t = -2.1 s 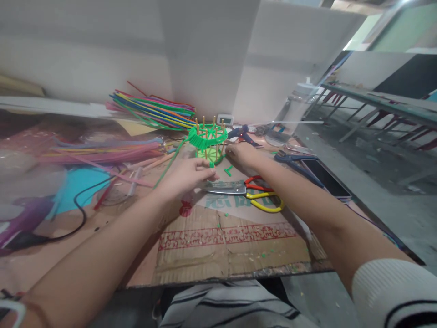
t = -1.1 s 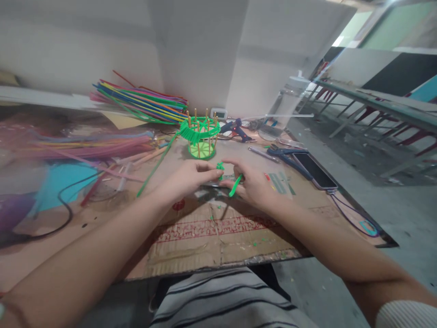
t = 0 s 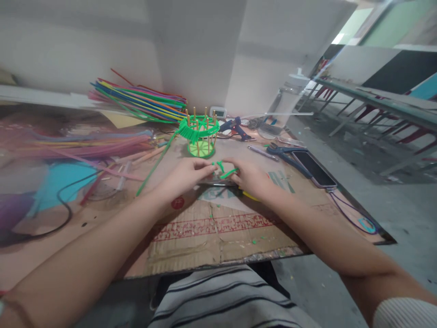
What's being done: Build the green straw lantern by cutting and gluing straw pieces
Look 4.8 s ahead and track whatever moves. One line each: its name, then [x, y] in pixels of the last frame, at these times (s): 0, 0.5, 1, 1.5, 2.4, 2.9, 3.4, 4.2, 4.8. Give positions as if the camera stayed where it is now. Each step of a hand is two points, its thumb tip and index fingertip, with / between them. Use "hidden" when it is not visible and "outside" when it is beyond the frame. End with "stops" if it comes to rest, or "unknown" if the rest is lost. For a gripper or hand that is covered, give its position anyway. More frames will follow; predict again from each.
short green straw: [229, 174] [234, 158] [227, 162] [219, 154] [223, 152] [219, 154] [224, 154] [228, 162] [235, 159]
left hand: [219, 168]/[216, 175] [225, 173]/[223, 178] [231, 179]/[229, 183] [223, 170]/[221, 174] [223, 172]/[222, 175] [223, 169]/[217, 178] [226, 174]/[219, 182] [222, 180]/[221, 186] [229, 178]/[227, 185]
right hand: [224, 176]/[221, 161] [230, 157]/[217, 162] [224, 163]/[208, 166] [220, 180]/[225, 176] [223, 174]/[224, 178] [221, 180]/[226, 179] [221, 181]/[225, 178] [222, 176]/[225, 181] [223, 171]/[228, 175]

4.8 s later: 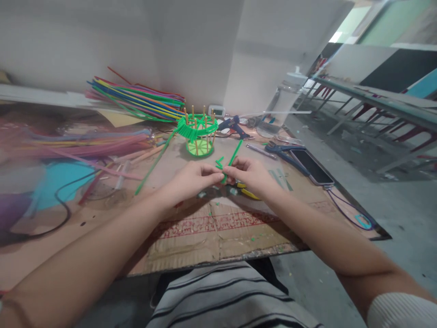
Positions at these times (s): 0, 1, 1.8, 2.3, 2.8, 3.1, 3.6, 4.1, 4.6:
scissors with red and yellow handles: [236, 185] [236, 185] [236, 185] [236, 185] [236, 181] [238, 181] [241, 173] [248, 167] [243, 175]
short green straw: [234, 158] [228, 155] [219, 149] [226, 151] [211, 134] [213, 135] [216, 133] [214, 135] [221, 143]
left hand: [228, 176]/[226, 183] [225, 176]/[220, 182] [225, 168]/[217, 174] [227, 172]/[220, 178] [212, 154]/[207, 160] [212, 157]/[207, 163] [213, 158]/[209, 165] [210, 156]/[206, 162] [212, 165]/[212, 168]
right hand: [222, 169]/[227, 173] [222, 172]/[225, 174] [220, 177]/[225, 174] [218, 180]/[225, 177] [246, 186]/[235, 177] [250, 187]/[232, 178] [246, 179]/[237, 167] [245, 181]/[241, 169] [241, 190]/[235, 178]

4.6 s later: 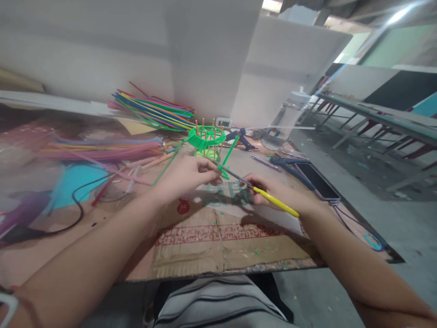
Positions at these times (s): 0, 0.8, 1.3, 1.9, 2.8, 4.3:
scissors with red and yellow handles: [251, 186] [250, 187] [250, 188] [236, 191] stops
short green straw: [229, 154] [230, 156] [226, 154] [226, 154] hidden [233, 168]
left hand: [220, 174]/[220, 178] [222, 177]/[221, 182] [223, 177]/[220, 182] [211, 161]/[208, 167] [219, 167]/[213, 173] [227, 178]/[223, 183]
right hand: [247, 201]/[241, 188] [246, 201]/[241, 191] [246, 200]/[245, 196] [243, 198]/[231, 184] [233, 159]/[231, 157] [225, 176]/[230, 178]

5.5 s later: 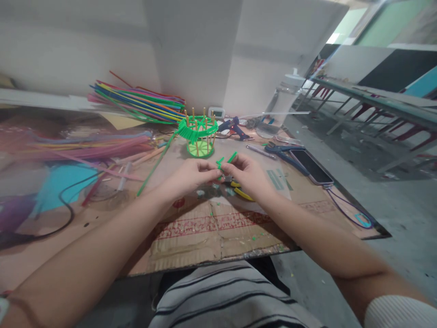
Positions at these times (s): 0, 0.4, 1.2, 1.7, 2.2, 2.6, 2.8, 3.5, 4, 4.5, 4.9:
short green straw: [231, 161] [222, 154] [222, 152] [224, 157] [228, 158] [227, 157] [224, 157] [220, 154] stops
left hand: [224, 173]/[220, 180] [220, 166]/[218, 173] [223, 167]/[221, 172] [223, 167]/[220, 172] [228, 172]/[223, 178] [225, 171]/[222, 178] [222, 169]/[219, 174] [219, 165]/[218, 169] [223, 167]/[220, 171] [225, 169]/[221, 174] [222, 164]/[220, 170]
right hand: [220, 164]/[227, 170] [218, 169]/[223, 170] [216, 172]/[212, 179] [222, 161]/[226, 166] [223, 163]/[228, 166] [222, 161]/[226, 166] [220, 164]/[224, 168] [219, 164]/[223, 176] [214, 173]/[215, 183] [215, 175]/[216, 184] [218, 168]/[216, 181]

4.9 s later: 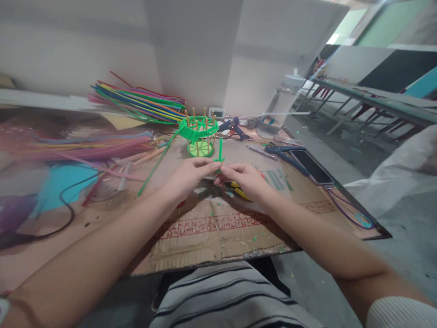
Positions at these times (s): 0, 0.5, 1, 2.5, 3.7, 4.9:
left hand: [223, 164]/[221, 170] [219, 166]/[216, 170] [210, 162]/[212, 162] [224, 172]/[220, 174] [221, 166]/[218, 173] [222, 170]/[219, 177]
right hand: [219, 168]/[216, 181] [219, 164]/[219, 166] [219, 151]/[224, 154] [217, 165]/[222, 167] [217, 172]/[223, 172] [214, 179]/[222, 176]

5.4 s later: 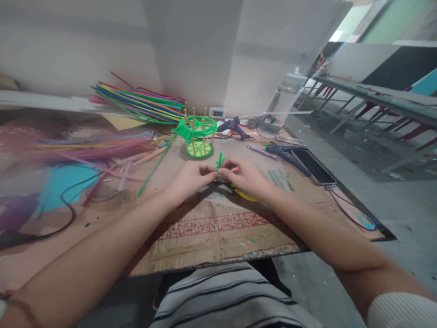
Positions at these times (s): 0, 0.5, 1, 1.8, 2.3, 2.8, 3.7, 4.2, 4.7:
scissors with red and yellow handles: [232, 186] [232, 186] [232, 186] [231, 182] [252, 161] [250, 169] [243, 173] stops
short green straw: [220, 162] [224, 162] [226, 160] [213, 146] [211, 142] [211, 145] [220, 151] stops
left hand: [221, 174]/[220, 178] [221, 174]/[222, 176] [222, 174]/[224, 176] [212, 159]/[209, 167] [214, 158]/[212, 162] [210, 159]/[208, 165] [215, 168]/[216, 171] stops
right hand: [217, 172]/[222, 173] [217, 168]/[223, 175] [218, 167]/[223, 173] [247, 189]/[227, 174] [246, 172]/[244, 159] [249, 184]/[242, 171] [242, 188]/[236, 177] stops

